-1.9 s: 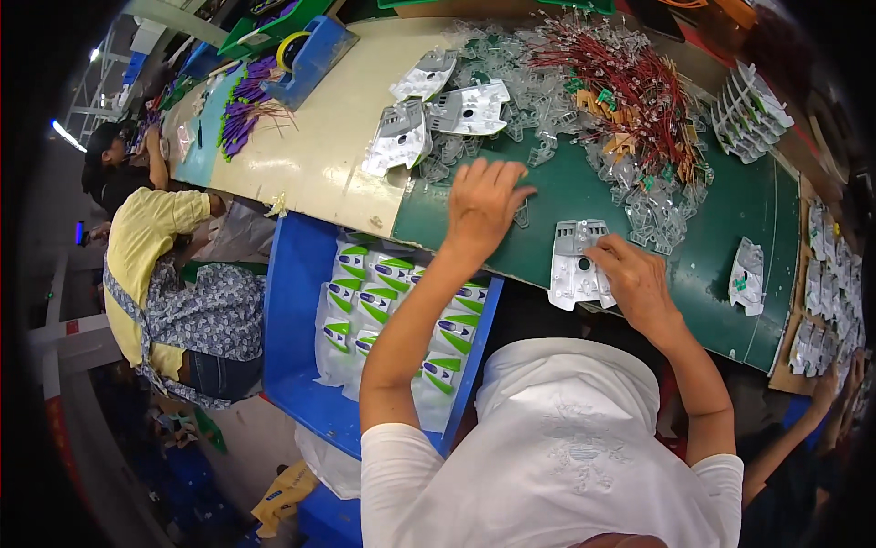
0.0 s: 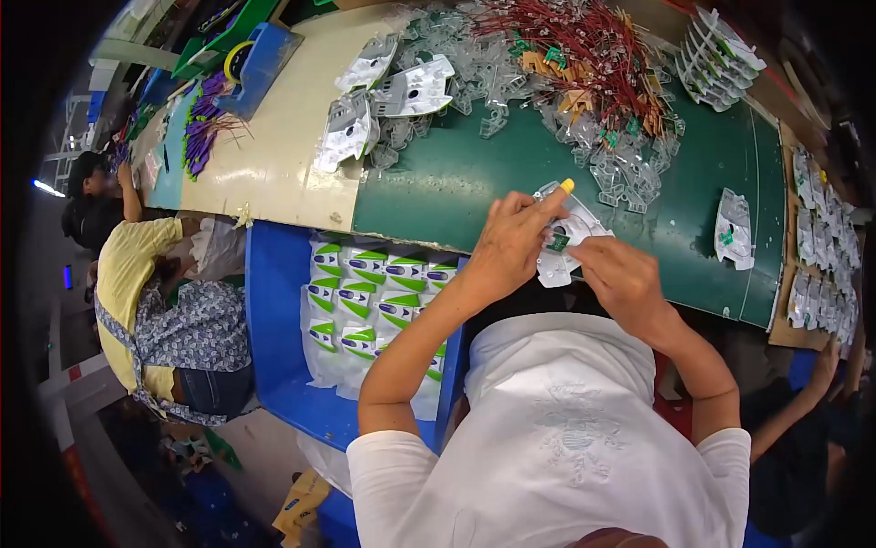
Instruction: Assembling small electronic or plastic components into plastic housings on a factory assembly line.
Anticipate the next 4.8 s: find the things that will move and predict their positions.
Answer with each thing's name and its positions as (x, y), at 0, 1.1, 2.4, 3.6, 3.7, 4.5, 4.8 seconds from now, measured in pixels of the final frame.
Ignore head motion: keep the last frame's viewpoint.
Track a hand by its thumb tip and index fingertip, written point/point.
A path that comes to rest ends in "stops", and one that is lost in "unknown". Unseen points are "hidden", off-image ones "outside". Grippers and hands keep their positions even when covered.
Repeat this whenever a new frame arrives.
white plastic housing: (565, 236) (738, 226) stops
green circuit board with red wires: (557, 241) (734, 238) stops
left hand: (541, 235)/(566, 185) (516, 220)/(526, 201) (526, 220)/(529, 209) (517, 215)/(518, 199) (522, 213)/(524, 194) (569, 228)/(564, 207) (571, 238)/(570, 214)
right hand: (585, 266)/(577, 254) (750, 267)/(757, 258) (649, 47)/(640, 52) (636, 124)/(630, 128) (635, 150)/(628, 152) (599, 231)/(594, 216) (591, 240)/(584, 229)

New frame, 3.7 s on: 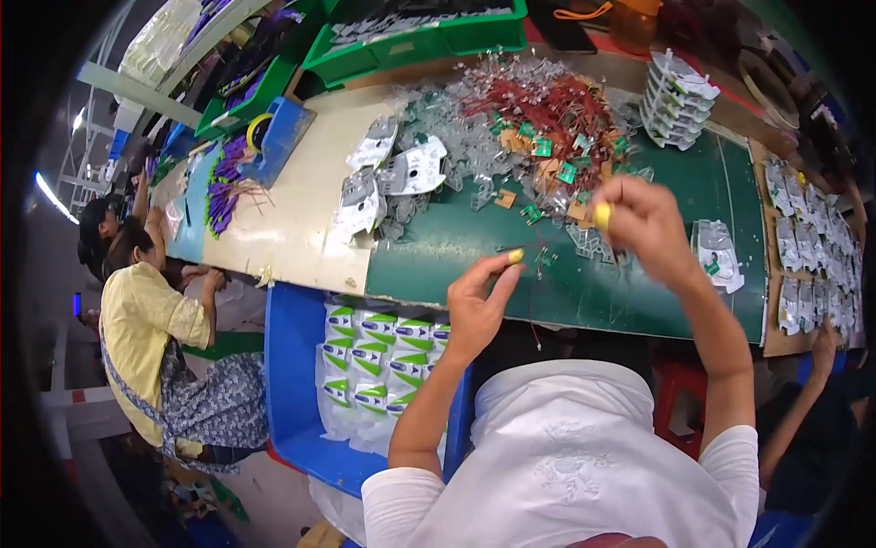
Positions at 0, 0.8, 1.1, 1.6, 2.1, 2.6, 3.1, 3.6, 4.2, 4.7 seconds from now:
white plastic housing: (415, 167) (415, 167) (415, 167) (412, 163) (492, 277) (490, 296) (496, 295) stops
green circuit board with red wires: hidden (556, 275) (559, 283) (582, 279) hidden hidden hidden hidden hidden hidden
clear plastic insert: hidden hidden hidden hidden hidden hidden (454, 240) (430, 249) (491, 266) (498, 267)
left hand: (511, 273)/(512, 256) (550, 282)/(544, 265) (554, 291)/(551, 270) (456, 209)/(443, 177) (475, 316)/(484, 305) (463, 283)/(468, 268) (454, 241)/(457, 215) (440, 274)/(436, 256) (487, 299)/(490, 282) (490, 294)/(483, 261)
right hand: (597, 209)/(593, 211) (576, 282)/(570, 270) (570, 291)/(563, 282) (572, 264)/(567, 258) (573, 273)/(568, 267) (516, 293)/(512, 287) (526, 295)/(511, 284) (528, 291)/(511, 282) (517, 284)/(514, 275) (526, 305)/(523, 281)

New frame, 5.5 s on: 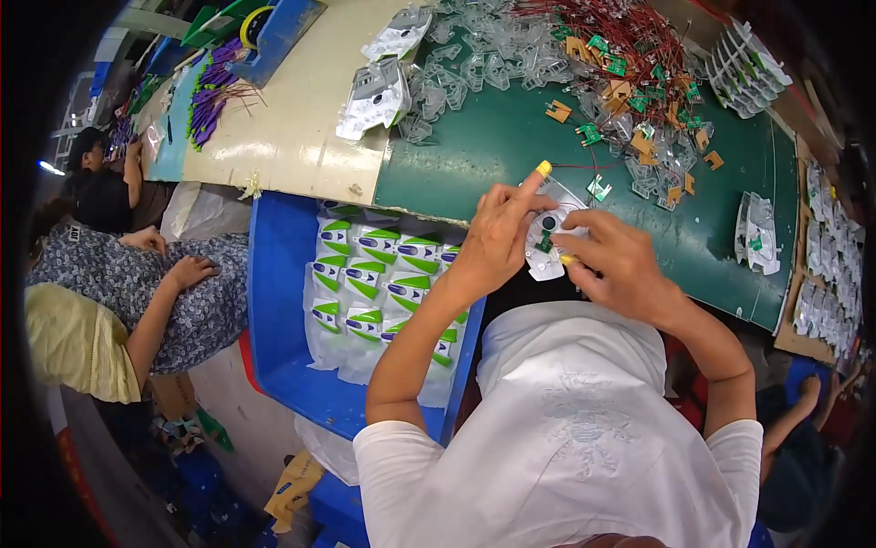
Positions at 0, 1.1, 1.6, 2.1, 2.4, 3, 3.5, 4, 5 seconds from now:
white plastic housing: (552, 230) (774, 239) stops
white plastic housing: (374, 99) (374, 99) (374, 99) (374, 99) (374, 99) (374, 99) (374, 99) (380, 95) (522, 220)
green circuit board with red wires: (545, 242) (767, 247) stops
green circuit board with red wires: hidden hidden hidden (645, 209) (663, 211) (655, 261) hidden hidden hidden
left hand: (528, 221)/(544, 166) (553, 231)/(558, 209) (544, 242)/(549, 228) (610, 228)/(615, 214) (651, 192)/(652, 162) (647, 217)/(645, 188) (622, 241)/(625, 222) (383, 136)/(373, 108) (429, 153)/(427, 137)
right hand: (579, 256)/(569, 238) (777, 272)/(787, 262) (678, 153)/(678, 147) (722, 184)/(726, 171) (721, 221)/(724, 205) (672, 229)/(670, 212) (639, 239)/(632, 229) (631, 213)/(629, 206) (551, 219)/(536, 207)

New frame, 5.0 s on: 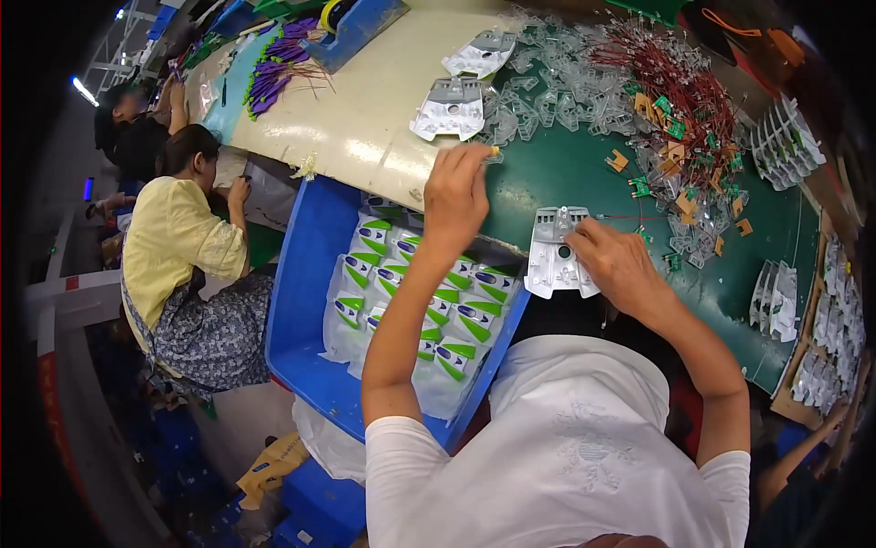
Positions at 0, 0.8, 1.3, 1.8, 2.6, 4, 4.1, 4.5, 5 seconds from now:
white plastic housing: (561, 252) (580, 262) (580, 259) (585, 262) (604, 274) (794, 303) stops
green circuit board with red wires: hidden hidden hidden hidden (603, 293) (790, 313) stops
green circuit board with red wires: (642, 234) (642, 234) (642, 234) (642, 234) (642, 234) (642, 234) (642, 234) (642, 234) (654, 252)
clear plastic insert: (490, 155) (578, 225) (578, 224) hidden hidden hidden hidden hidden hidden
left hand: (489, 174)/(491, 159) (553, 260)/(567, 240) (562, 255)/(572, 226) (561, 256)/(592, 211) (539, 251)/(552, 215) (558, 292)/(562, 279) (562, 294)/(566, 280) (583, 293)/(588, 277) (595, 288)/(600, 273)
right hand: (588, 256)/(577, 242) (598, 257)/(591, 248) (603, 265)/(607, 248) (616, 280)/(603, 263) (645, 293)/(653, 279) (618, 324)/(609, 313) (618, 317)/(611, 307) (618, 319)/(607, 309) (628, 294)/(630, 282)

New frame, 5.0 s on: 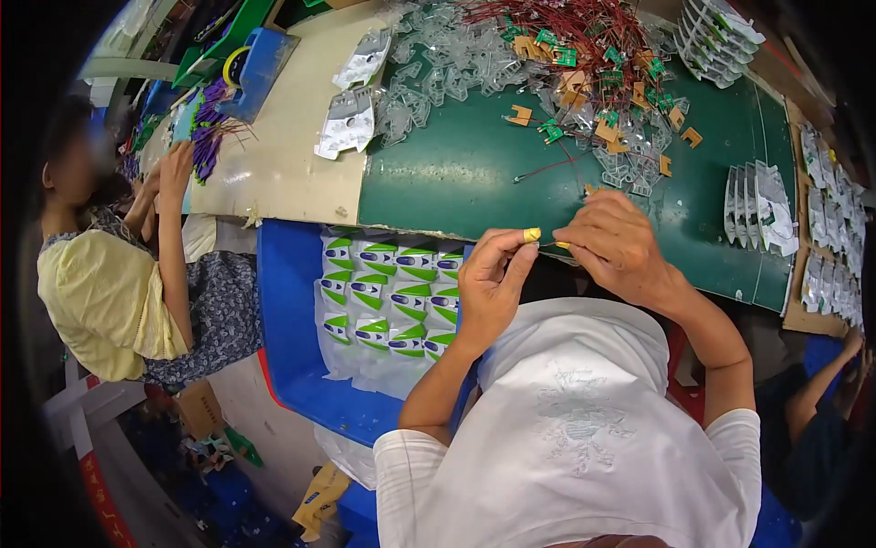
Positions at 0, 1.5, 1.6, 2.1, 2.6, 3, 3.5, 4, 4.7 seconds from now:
white plastic housing: (363, 60) (365, 62) (387, 67) (502, 215) (503, 223) (515, 229) stops
green circuit board with red wires: (589, 195) (612, 199) (611, 201) hidden hidden hidden hidden hidden hidden
clear plastic insert: hidden hidden hidden hidden hidden (456, 153) (507, 198) (514, 195) hidden
left hand: (529, 250)/(531, 233) (375, 79)/(368, 61) (404, 94)/(406, 76) (518, 258)/(510, 228) (434, 112)/(422, 103) (446, 176)/(456, 162) (482, 227)/(487, 206) (508, 234)/(511, 213) (509, 230)/(521, 177)
right hand: (569, 247)/(562, 234) (606, 163)/(603, 157) (611, 178)/(606, 169) (532, 217)/(533, 208) (541, 224)/(524, 210) (552, 225)/(529, 213) (554, 224)/(532, 213) (543, 216)/(542, 205) (570, 245)/(549, 230)

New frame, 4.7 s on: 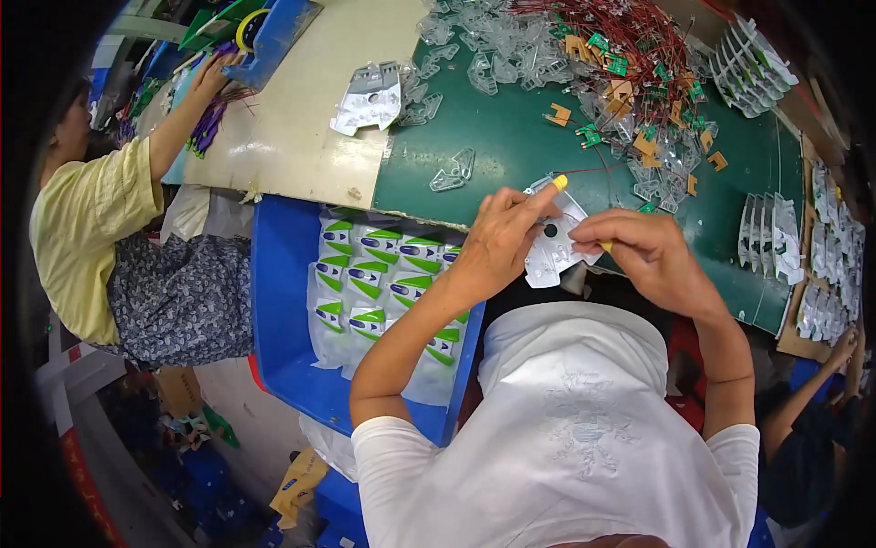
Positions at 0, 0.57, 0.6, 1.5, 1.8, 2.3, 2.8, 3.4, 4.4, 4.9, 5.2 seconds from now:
white plastic housing: (554, 233) (568, 234) (574, 235) (799, 242) stops
white plastic housing: (368, 99) (368, 99) (368, 99) (368, 99) (368, 99) (368, 99) (368, 99) (368, 99) (530, 211) (528, 217) (537, 221)
green circuit board with red wires: hidden (556, 260) (560, 259) (795, 260) (795, 260) (795, 260) hidden hidden hidden hidden hidden
green circuit board with red wires: hidden hidden hidden hidden hidden hidden (581, 223) (660, 216) hidden hidden hidden
clear plastic insert: (453, 170) (453, 170) (453, 170) (453, 170) (453, 170) (453, 170) (453, 170) (453, 170) (453, 170) (466, 164) (524, 187)
left hand: (535, 231)/(559, 179) (540, 224)/(557, 173) (540, 222)/(556, 174) (562, 244)/(572, 222) (566, 254)/(575, 240) (533, 235)/(534, 217) (569, 227)/(568, 207) (498, 157)/(484, 117) (532, 253)/(532, 233) (463, 191)/(461, 170) (506, 220)/(516, 201)
right hand: (601, 254)/(582, 237) (615, 251)/(613, 231) (613, 251)/(612, 230) (809, 285)/(817, 275) (674, 249)/(679, 234) (569, 199)/(570, 188) (593, 231)/(590, 219) (618, 141)/(609, 135) (555, 213)/(554, 198) (561, 219)/(544, 203) (561, 216)/(552, 208)

